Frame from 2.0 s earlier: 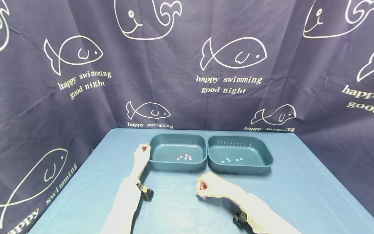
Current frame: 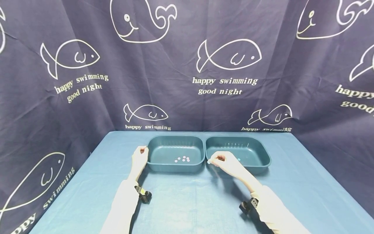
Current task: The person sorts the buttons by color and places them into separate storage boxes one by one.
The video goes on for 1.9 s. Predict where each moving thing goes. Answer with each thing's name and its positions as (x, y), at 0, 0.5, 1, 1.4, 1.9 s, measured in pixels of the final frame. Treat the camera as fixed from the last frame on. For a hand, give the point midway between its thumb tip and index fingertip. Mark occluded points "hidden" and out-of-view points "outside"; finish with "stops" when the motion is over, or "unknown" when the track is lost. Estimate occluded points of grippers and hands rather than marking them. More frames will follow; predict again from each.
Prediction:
small light blue button: (209, 161) (218, 154) (223, 152) (227, 151) (231, 150)
right hand: (213, 163) (223, 156) (228, 153) (233, 152) (238, 151)

